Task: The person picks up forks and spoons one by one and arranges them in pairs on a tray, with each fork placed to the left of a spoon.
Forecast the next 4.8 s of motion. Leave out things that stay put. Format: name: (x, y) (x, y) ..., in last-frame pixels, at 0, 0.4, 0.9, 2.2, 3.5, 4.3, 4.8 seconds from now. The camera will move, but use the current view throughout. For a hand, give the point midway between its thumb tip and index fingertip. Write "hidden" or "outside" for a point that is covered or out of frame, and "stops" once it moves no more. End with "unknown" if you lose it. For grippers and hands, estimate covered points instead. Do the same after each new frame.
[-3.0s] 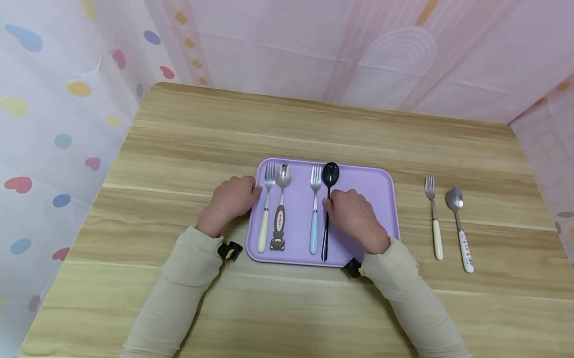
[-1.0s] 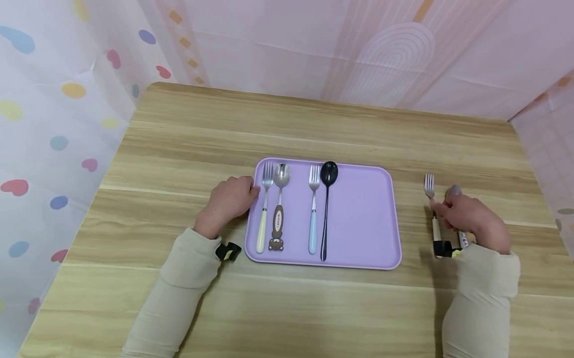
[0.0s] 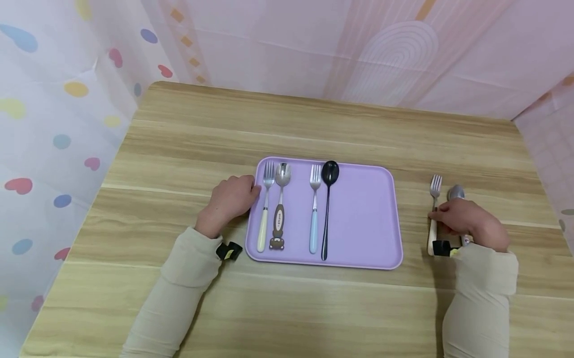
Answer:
cream-handled fork: (434, 216) (435, 210) (428, 206) (379, 205) (362, 213) stops
right hand: (420, 219) (420, 216) (414, 211) (371, 211) (353, 217) (351, 217) (366, 209)

